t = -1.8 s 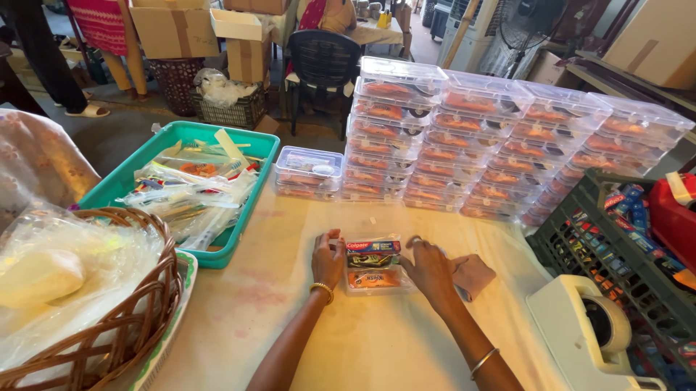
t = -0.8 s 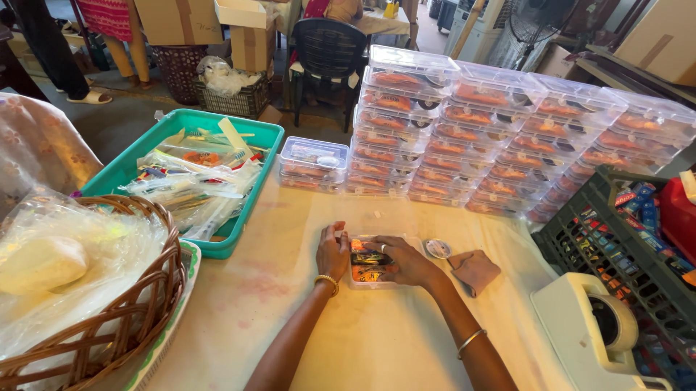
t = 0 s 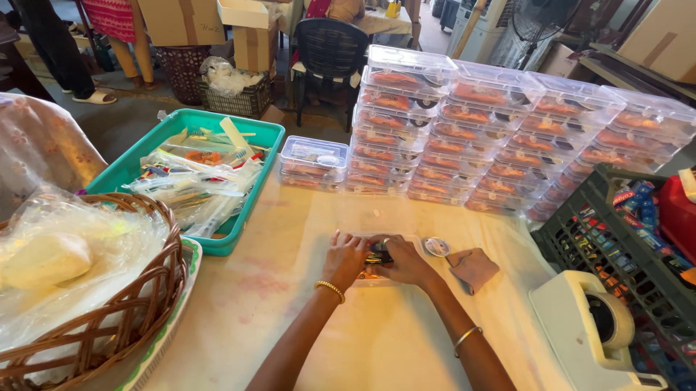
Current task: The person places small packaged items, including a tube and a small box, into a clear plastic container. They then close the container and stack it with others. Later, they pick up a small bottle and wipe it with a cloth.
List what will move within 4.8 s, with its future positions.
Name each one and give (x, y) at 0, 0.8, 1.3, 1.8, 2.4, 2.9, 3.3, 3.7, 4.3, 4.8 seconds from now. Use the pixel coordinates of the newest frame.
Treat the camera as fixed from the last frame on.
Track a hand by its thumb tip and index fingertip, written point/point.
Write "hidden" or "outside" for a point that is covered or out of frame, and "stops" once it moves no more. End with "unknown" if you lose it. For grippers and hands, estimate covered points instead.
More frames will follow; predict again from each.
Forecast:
small round tin with shiny lid: (435, 247) (435, 247) (440, 243) (444, 237) (392, 250) (386, 239) (396, 227) (419, 218) (401, 263) (400, 266)
left hand: (369, 253)/(365, 243) (370, 258)/(363, 244) (371, 251)/(366, 241) (398, 288)/(384, 245) (393, 287)/(369, 238) (385, 292)/(366, 240) (385, 290)/(367, 237) (379, 286)/(382, 256) (380, 285)/(381, 270) (383, 293)/(399, 263)
right hand: (369, 271)/(370, 244) (369, 267)/(372, 243) (430, 243)/(438, 233) (436, 240)/(442, 225) (385, 256)/(391, 238) (378, 242)/(390, 235) (387, 230)/(396, 214) (436, 214)/(420, 215) (402, 258)/(404, 247) (400, 260)/(406, 237)

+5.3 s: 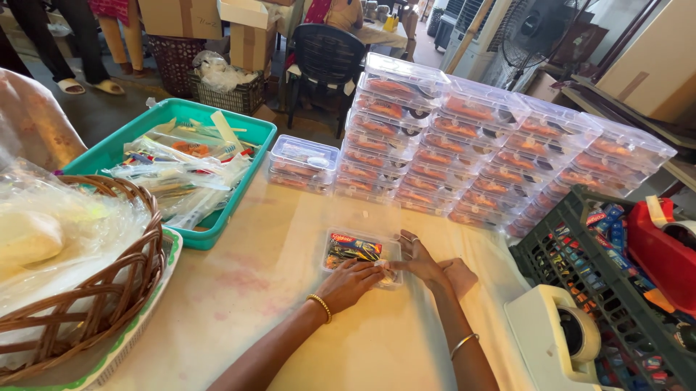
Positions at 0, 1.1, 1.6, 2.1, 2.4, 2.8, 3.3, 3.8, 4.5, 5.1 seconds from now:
clear plastic container with hinged lid: (362, 257) (364, 250) (365, 251) (361, 254) (362, 254) (365, 254) (347, 246) (325, 218) (293, 147) (307, 143)
left hand: (372, 289)/(381, 274) (372, 280)/(380, 267) (306, 222)/(301, 210) (334, 246)/(314, 223) (335, 247)/(320, 224) (366, 295)/(369, 262) (353, 272)/(364, 251) (325, 242)/(335, 222) (309, 158)/(314, 144) (318, 158)/(323, 147)
right hand: (388, 265)/(401, 232) (394, 249)/(394, 229) (403, 244)/(402, 248) (395, 268)/(398, 259) (394, 268)/(396, 244) (394, 258)/(403, 248) (397, 234)/(392, 238) (384, 246)/(384, 245) (382, 251)/(382, 250) (380, 254)/(382, 254)

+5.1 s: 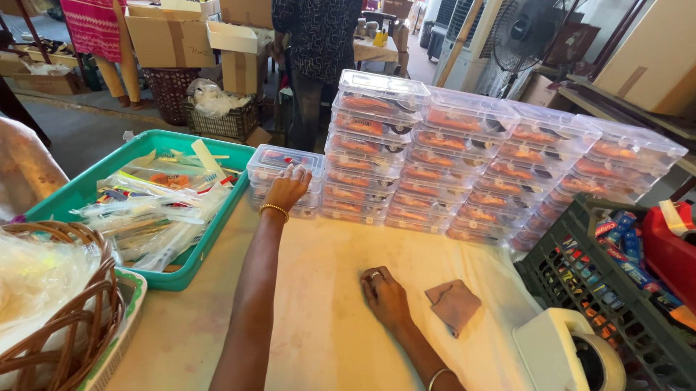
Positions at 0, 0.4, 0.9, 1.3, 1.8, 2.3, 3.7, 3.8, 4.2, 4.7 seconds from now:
left hand: (300, 180)/(304, 169) (299, 181)/(306, 169) (300, 184)/(306, 171) (295, 200)/(274, 171) (276, 209)/(254, 189) (278, 211)/(254, 194) (407, 356)/(408, 323) stops
right hand: (365, 281)/(367, 281) (365, 280)/(366, 280) (366, 280)/(368, 280) (369, 281)/(371, 280) (367, 281)/(369, 281) (369, 282)/(371, 281) outside outside (647, 339)/(656, 332) (663, 351)/(690, 372)

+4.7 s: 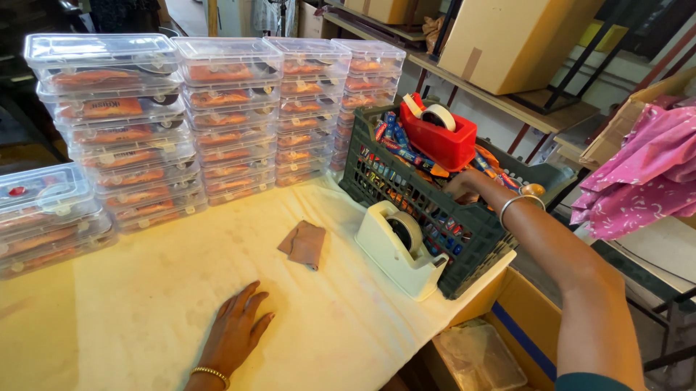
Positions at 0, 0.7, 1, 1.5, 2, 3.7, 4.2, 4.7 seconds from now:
small Colgate toothpaste box: hidden hidden hidden (441, 154) (309, 245) (317, 273) stops
left hand: (271, 315)/(264, 295) (273, 316)/(266, 296) (273, 317)/(267, 296) (273, 315)/(267, 294) (268, 303)/(237, 265) unknown
right hand: (435, 206)/(451, 211) (439, 192)/(439, 193) (434, 196)/(432, 182) (446, 157)/(443, 151) (326, 250)/(319, 242) (516, 202)/(521, 200) (500, 161)/(498, 152) (534, 131)/(542, 130)

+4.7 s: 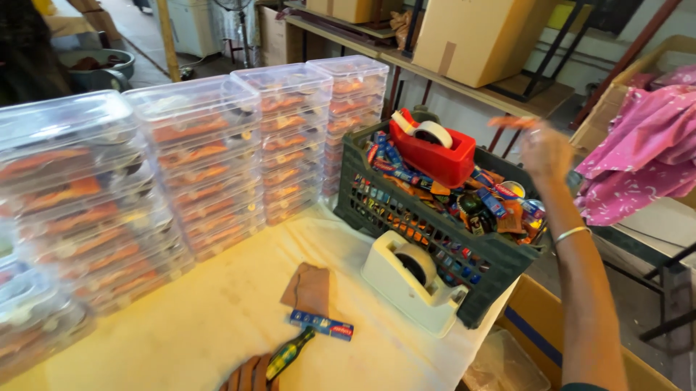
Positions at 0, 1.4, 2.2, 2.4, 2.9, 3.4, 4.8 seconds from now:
brown cloth: (308, 289) (304, 275) (206, 371) (195, 383) (206, 360) (211, 357) (216, 385)
small dark green bottle: (287, 354) (183, 375) (147, 372) (137, 375) (133, 375) (140, 368) (195, 390)
small orange packet: (511, 123) (246, 355) stops
small round tin with shiny lid: hidden (289, 278) (305, 299) stops
left hand: (272, 368)/(264, 355) outside/(155, 388) outside outside/(117, 390) (177, 385)/(177, 377) (151, 390)/outside (189, 390)/(186, 383)
right hand: (525, 135)/(532, 133) (300, 280)/(309, 267) (223, 352)/(227, 320) outside/(200, 379) (217, 340)/(217, 337) (221, 353)/(241, 321) (207, 377)/(204, 363)

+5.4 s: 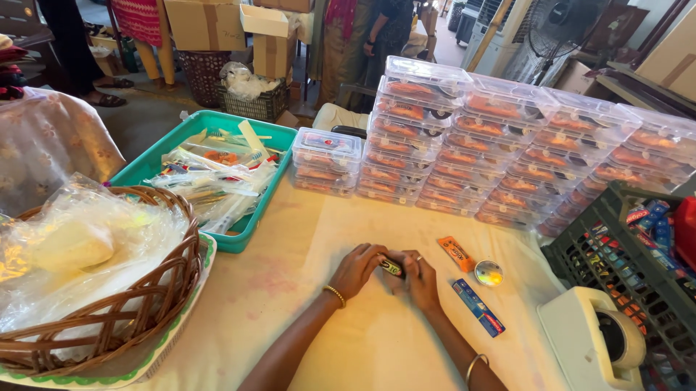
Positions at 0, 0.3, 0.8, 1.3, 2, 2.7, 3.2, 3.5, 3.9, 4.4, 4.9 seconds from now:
brown cloth: (396, 276) (407, 257) (400, 261) (394, 269) (407, 254) (387, 259) (408, 259) (406, 255) (398, 262) (402, 260) (403, 259)
small dark green bottle: (391, 266) (389, 268) (390, 266) (382, 266) (389, 260) (397, 241) (407, 247) (411, 261) (402, 248) stops
left hand: (380, 253)/(381, 251) (387, 271)/(377, 263) (385, 269)/(381, 259) (381, 272)/(382, 259) (389, 275)/(379, 255) (385, 267)/(384, 242) (398, 284)/(397, 251) (394, 284)/(396, 256) (388, 278)/(385, 263) (390, 276)/(383, 241) (398, 292)/(398, 252)
right hand: (402, 261)/(397, 255) (412, 258)/(415, 250) (402, 258)/(406, 252) (382, 279)/(395, 256) (426, 253)/(413, 262) (386, 267)/(396, 239) (415, 260)/(404, 256) (417, 255)/(405, 263) (399, 259)/(393, 255) (408, 257)/(402, 257) (401, 261)/(400, 256)

